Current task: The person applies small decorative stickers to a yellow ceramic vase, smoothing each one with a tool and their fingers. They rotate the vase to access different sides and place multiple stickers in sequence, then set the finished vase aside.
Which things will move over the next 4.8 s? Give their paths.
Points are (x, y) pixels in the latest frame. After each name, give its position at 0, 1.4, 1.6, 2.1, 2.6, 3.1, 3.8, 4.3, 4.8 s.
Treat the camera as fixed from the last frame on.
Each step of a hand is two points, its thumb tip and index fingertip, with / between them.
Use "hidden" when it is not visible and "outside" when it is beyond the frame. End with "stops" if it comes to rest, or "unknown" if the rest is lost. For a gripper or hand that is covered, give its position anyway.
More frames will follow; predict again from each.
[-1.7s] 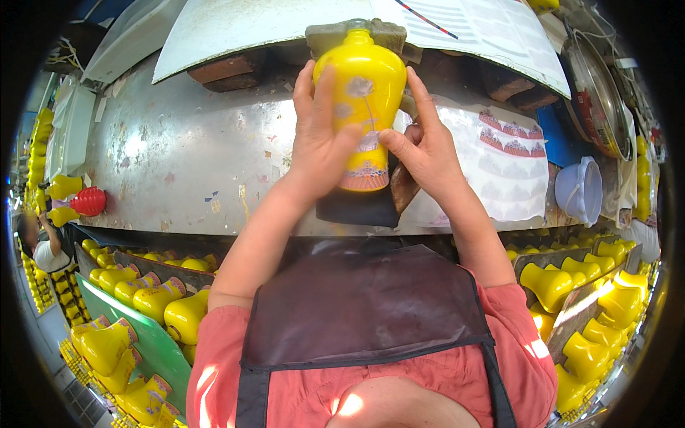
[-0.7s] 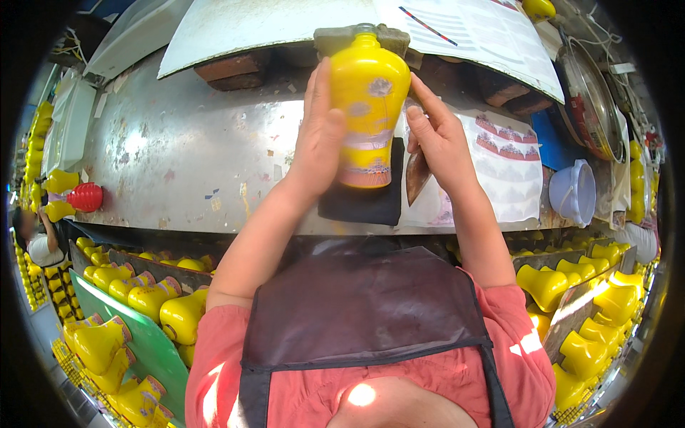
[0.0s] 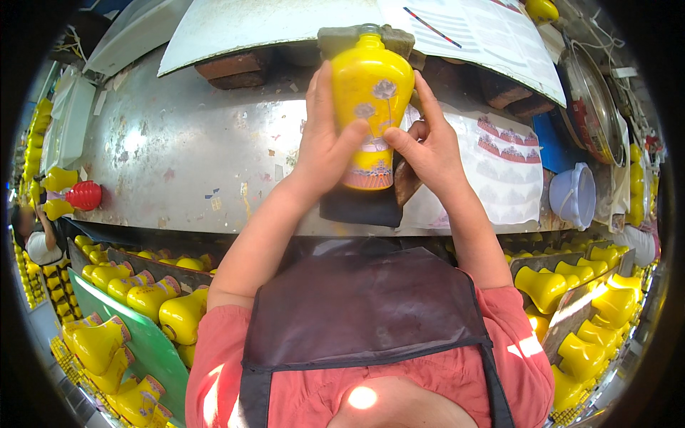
flat brown scraper: (407, 179) (406, 145) (406, 145) (419, 141) (395, 82) (378, 142) (431, 153) (424, 170) (418, 142)
right hand: (384, 136)/(413, 82) (371, 93)/(396, 57) (375, 95)/(397, 56) (392, 101)/(372, 72) (392, 70)/(382, 47) (382, 173)/(367, 166) (421, 136)/(417, 107) (396, 123)/(414, 74) (384, 94)/(405, 65)

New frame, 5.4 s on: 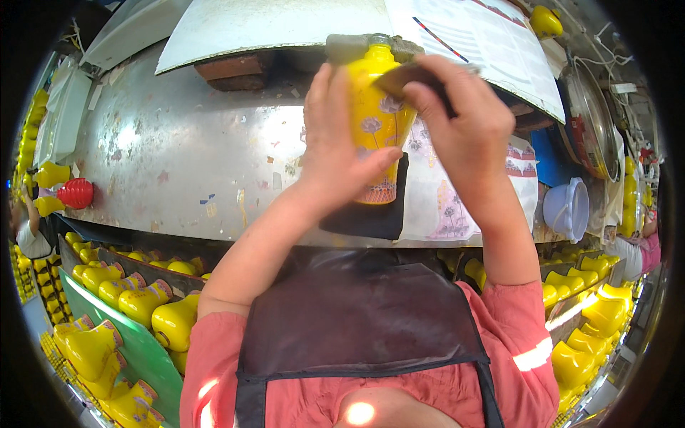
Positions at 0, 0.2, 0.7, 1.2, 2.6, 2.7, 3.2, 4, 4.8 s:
flat brown scraper: (413, 86) (375, 158) (401, 135) (420, 87) (408, 189) (414, 190) (431, 187) (408, 163) (417, 156)
left hand: (386, 147)/(340, 71) (337, 119)/(335, 87) (370, 149)/(329, 89) (376, 182)/(330, 112) (353, 144)/(333, 100) (346, 142)/(331, 98) (347, 132)/(327, 83) (366, 79)/(366, 63) (371, 111)/(351, 61)
right hand: (415, 101)/(414, 76) (391, 170)/(375, 160) (404, 127)/(422, 109) (422, 98)/(420, 81) (390, 144)/(421, 96) (392, 147)/(424, 104) (401, 137)/(435, 89) (392, 117)/(407, 70) (404, 99)/(401, 66)

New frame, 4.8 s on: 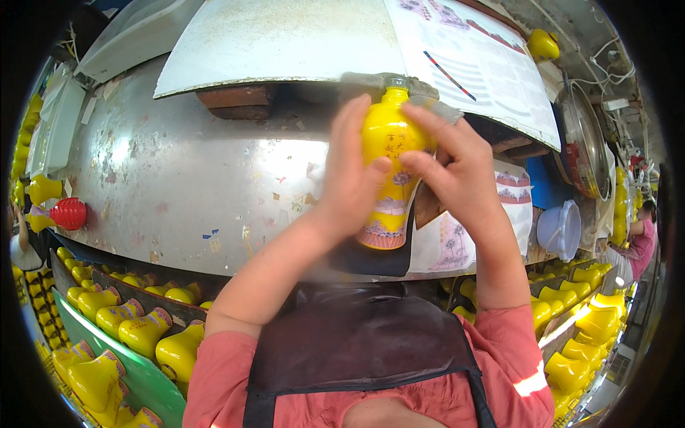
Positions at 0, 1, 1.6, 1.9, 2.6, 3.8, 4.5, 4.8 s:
flat brown scraper: (428, 201) (432, 122) (376, 205) (385, 221) (413, 208) (426, 221) (410, 199) (434, 213)
left hand: (385, 156)/(365, 101) (401, 150)/(373, 99) (370, 114)/(378, 97) (362, 109)/(373, 99) (378, 153)/(344, 103) (399, 191)/(333, 124) (387, 239)/(351, 158) (382, 230)/(349, 161)
right hand: (418, 143)/(415, 108) (433, 114)/(433, 97) (391, 228)/(371, 216) (394, 242)/(382, 234) (423, 227)/(417, 223) (415, 173)/(415, 153) (417, 210)/(417, 216) (440, 200)/(434, 183)

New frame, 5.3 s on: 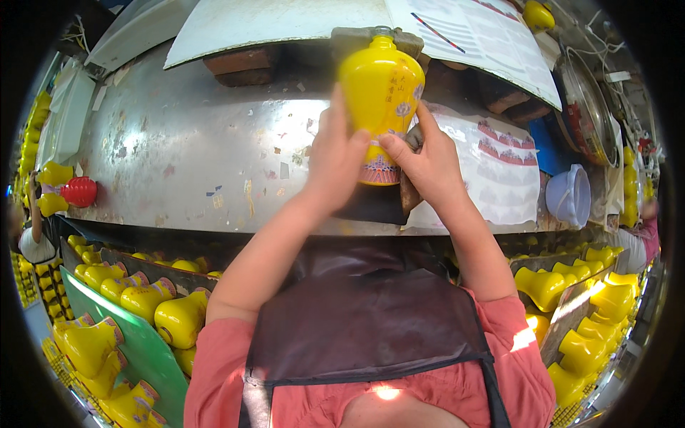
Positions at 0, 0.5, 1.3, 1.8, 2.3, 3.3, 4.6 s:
flat brown scraper: (411, 187) (417, 190) (416, 191) (439, 182) (446, 140) (375, 172) (398, 36)
left hand: (364, 133)/(334, 88) (357, 130)/(338, 86) (385, 135)/(332, 86) (353, 115)/(337, 79) (359, 132)/(340, 83) (356, 109)/(343, 68) (378, 71)/(365, 51)
right hand: (383, 137)/(412, 97) (389, 141)/(411, 97) (393, 141)/(416, 98) (409, 134)/(421, 99) (448, 112)/(438, 105) (392, 196)/(375, 189) (417, 50)/(408, 29)

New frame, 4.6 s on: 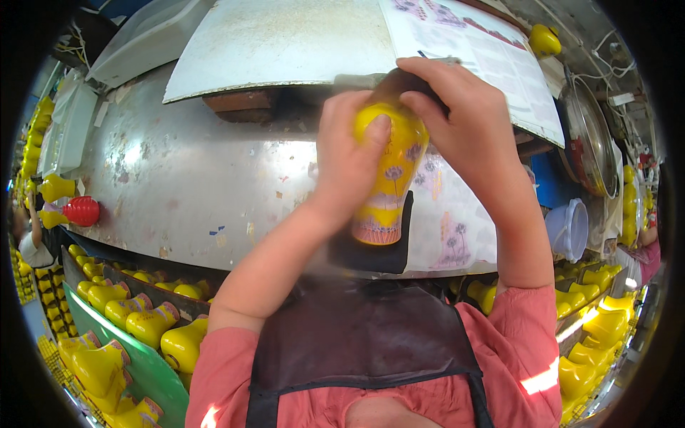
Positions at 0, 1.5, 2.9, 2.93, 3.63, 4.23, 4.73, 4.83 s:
yellow ceramic vase with flower decals: (385, 164) (384, 160) (386, 162) (387, 162) (384, 162) (390, 173) (391, 188) (391, 189)
flat brown scraper: (405, 89) (387, 226) (421, 111) (428, 97) (447, 119) (434, 222) (440, 238) (439, 238)
left hand: (381, 123)/(369, 98) (345, 110)/(367, 96) (400, 195)/(351, 116) (400, 193)/(353, 117) (370, 152)/(348, 103) (356, 130)/(374, 114) (363, 175)/(379, 135) (379, 186)/(378, 137)
right hand: (423, 103)/(415, 82) (404, 234)/(398, 231) (430, 104)/(434, 79) (433, 95)/(435, 71) (449, 118)/(440, 102) (425, 165)/(426, 119) (424, 192)/(430, 131) (424, 194)/(428, 133)

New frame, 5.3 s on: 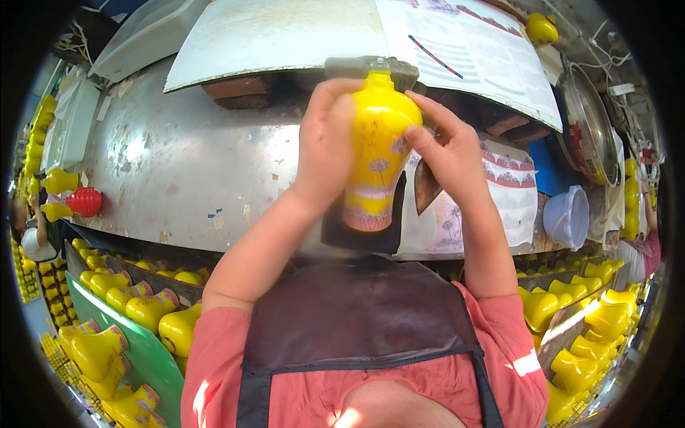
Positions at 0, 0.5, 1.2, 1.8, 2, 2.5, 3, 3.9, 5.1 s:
flat brown scraper: (427, 185) (386, 176) (417, 118) (419, 135) (400, 166) (434, 177) (420, 202) (459, 152) (477, 147)
red and blue decal strip: (435, 58) (435, 58) (435, 58) (435, 58) (435, 58) (435, 58) (435, 58) (435, 58) (417, 75)
left hand: (349, 101)/(361, 88) (357, 109)/(358, 88) (368, 140)/(333, 93) (384, 172)/(324, 110) (385, 213)/(361, 140) (370, 206)/(329, 132) (378, 151)/(326, 97) (374, 160)/(326, 97) (380, 77)/(387, 92)
right hand: (406, 130)/(410, 99) (390, 206)/(382, 197) (417, 124)/(427, 96) (417, 139)/(432, 116) (400, 167)/(408, 142) (430, 147)/(414, 131) (418, 157)/(423, 113) (465, 109)/(463, 95) (430, 71)/(424, 80)

